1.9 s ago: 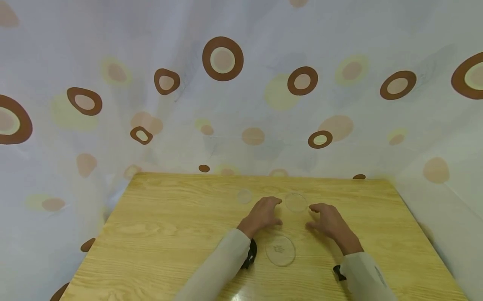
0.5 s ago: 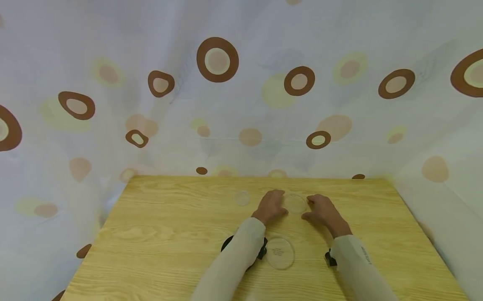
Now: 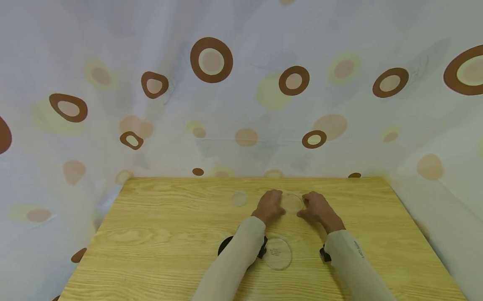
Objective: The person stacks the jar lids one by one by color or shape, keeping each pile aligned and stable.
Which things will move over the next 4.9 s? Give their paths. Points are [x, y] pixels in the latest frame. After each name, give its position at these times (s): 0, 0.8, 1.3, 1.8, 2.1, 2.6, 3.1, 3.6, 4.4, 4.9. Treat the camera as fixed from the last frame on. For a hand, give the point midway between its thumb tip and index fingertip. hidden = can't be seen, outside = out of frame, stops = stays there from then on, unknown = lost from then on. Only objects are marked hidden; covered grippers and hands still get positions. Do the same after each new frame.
medium clear jar lid: [291, 203] [292, 203] [292, 205] [293, 206] [292, 207] [292, 212] [291, 215] [289, 223] [286, 231] [283, 237]
left hand: [287, 200] [290, 201] [289, 204] [290, 205] [290, 205] [289, 209] [287, 212] [286, 219] [284, 227] [280, 231]
right hand: [305, 208] [300, 208] [301, 210] [302, 209] [302, 208] [302, 211] [302, 214] [301, 220] [299, 229] [295, 233]

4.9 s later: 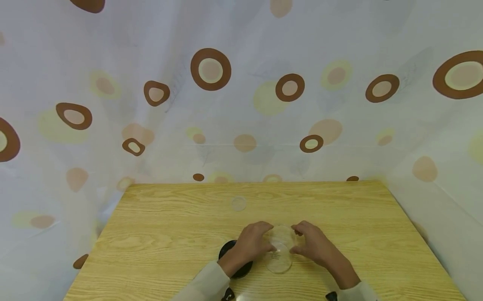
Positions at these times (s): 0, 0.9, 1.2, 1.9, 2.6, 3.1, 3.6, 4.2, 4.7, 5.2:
medium clear jar lid: [282, 239] [279, 249] [278, 252] [278, 255] stops
left hand: [279, 234] [275, 244] [274, 247] [275, 251] [270, 246] [266, 238] [260, 231] [250, 222] [246, 217] [241, 210]
right hand: [294, 235] [290, 246] [289, 250] [290, 254] [290, 251] [282, 240] [274, 231] [265, 218] [258, 212] [254, 207]

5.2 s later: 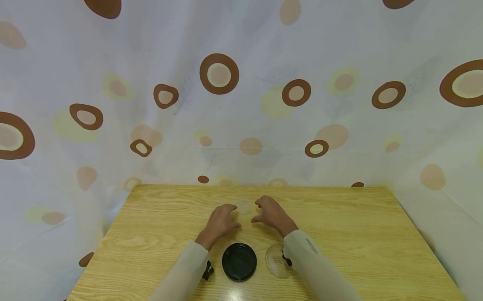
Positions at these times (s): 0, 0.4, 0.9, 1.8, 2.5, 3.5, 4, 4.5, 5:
small clear jar lid: [243, 207] [243, 207] [243, 207] [242, 205] [245, 205] [251, 212] [255, 219] [261, 224] [269, 233]
left hand: [245, 213] [243, 209] [242, 206] [245, 204] [248, 205] [253, 210] [256, 217] [262, 222] [269, 230]
right hand: [258, 210] [256, 207] [255, 205] [253, 208] [255, 207] [260, 210] [264, 217] [269, 223] [277, 230]

